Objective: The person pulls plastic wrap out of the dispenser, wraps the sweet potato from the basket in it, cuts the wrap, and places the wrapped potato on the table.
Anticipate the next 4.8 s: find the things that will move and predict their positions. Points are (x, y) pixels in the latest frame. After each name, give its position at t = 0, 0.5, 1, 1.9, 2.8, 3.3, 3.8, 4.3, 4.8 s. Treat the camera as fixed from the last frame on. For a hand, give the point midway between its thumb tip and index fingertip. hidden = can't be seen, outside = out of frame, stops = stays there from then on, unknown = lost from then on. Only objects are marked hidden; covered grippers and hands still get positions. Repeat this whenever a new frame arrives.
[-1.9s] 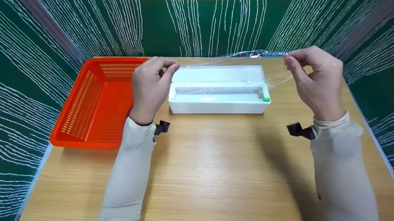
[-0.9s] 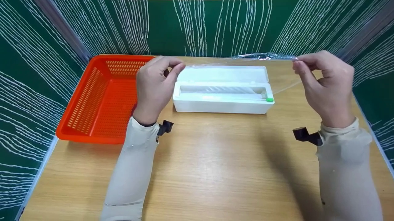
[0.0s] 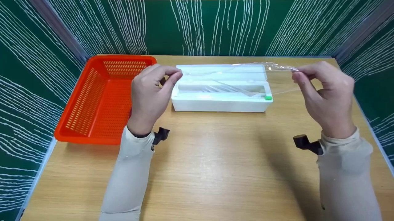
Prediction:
clear plastic wrap sheet: (233, 80) (231, 101) (225, 124) (221, 134) stops
left hand: (189, 71) (190, 98) (190, 134) (192, 158) (192, 158) (192, 157) (194, 151) (213, 138) (211, 147)
right hand: (302, 71) (293, 96) (279, 135) (268, 157) (261, 161) (262, 160) (262, 153) (247, 141) (243, 150)

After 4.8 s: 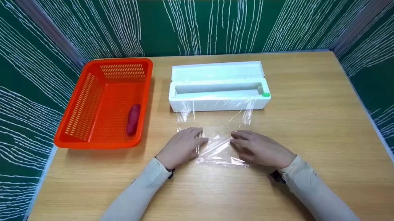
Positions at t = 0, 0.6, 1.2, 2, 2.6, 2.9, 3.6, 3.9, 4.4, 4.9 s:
left hand: (211, 146) (208, 152) (213, 141) (200, 110) (196, 103) (198, 105) (176, 102) (164, 100) (148, 95) (144, 99)
right hand: (243, 148) (246, 152) (252, 140) (259, 109) (259, 107) (255, 109) (251, 130) (252, 139) (253, 148) (253, 148)

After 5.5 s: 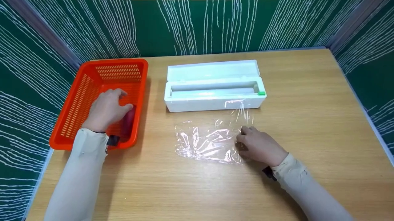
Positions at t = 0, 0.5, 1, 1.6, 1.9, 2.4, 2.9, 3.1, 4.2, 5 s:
left hand: (139, 101) (137, 102) (136, 102) (139, 107) (140, 108) (139, 108) (138, 108) (138, 108) (144, 114) (143, 114)

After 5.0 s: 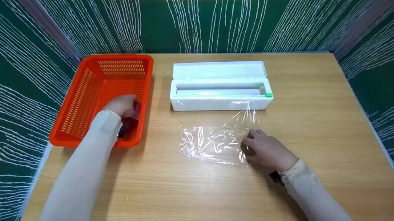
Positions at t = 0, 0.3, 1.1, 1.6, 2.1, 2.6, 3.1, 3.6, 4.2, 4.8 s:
purple-red sweet potato: (133, 117) (134, 116) (135, 116) (136, 113) (134, 106) (125, 84) (138, 75) (170, 101) (192, 113) (215, 122)
left hand: (148, 112) (147, 112) (148, 111) (147, 112) (142, 106) (138, 86) (152, 73) (180, 100) (201, 112) (218, 122)

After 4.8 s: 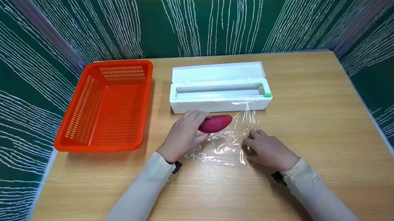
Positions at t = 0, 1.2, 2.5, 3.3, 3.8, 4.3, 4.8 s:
purple-red sweet potato: (214, 124) (222, 128) (221, 131) stops
left hand: (217, 124) (228, 127) (224, 124) (204, 147) (200, 155) (196, 156) (194, 156)
right hand: (254, 152) (255, 151) (254, 151) (254, 152) (253, 151) (254, 149) (258, 144)

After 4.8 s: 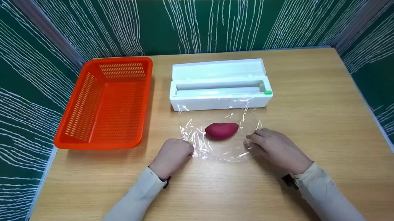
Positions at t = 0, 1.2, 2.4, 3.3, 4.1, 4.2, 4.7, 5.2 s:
clear plastic wrap sheet: (219, 132) (220, 131) (220, 129) (221, 123) (221, 120) (221, 119) stops
purple-red sweet potato: (222, 130) (222, 130) (222, 130) (219, 131) (219, 127) (218, 126) (219, 124) (218, 122)
left hand: (194, 153) (195, 150) (195, 150) (197, 141) (198, 136) (197, 135) (199, 132) (198, 128)
right hand: (258, 142) (260, 156) (259, 157) (265, 144) (267, 134) (267, 132) (268, 128) (268, 124)

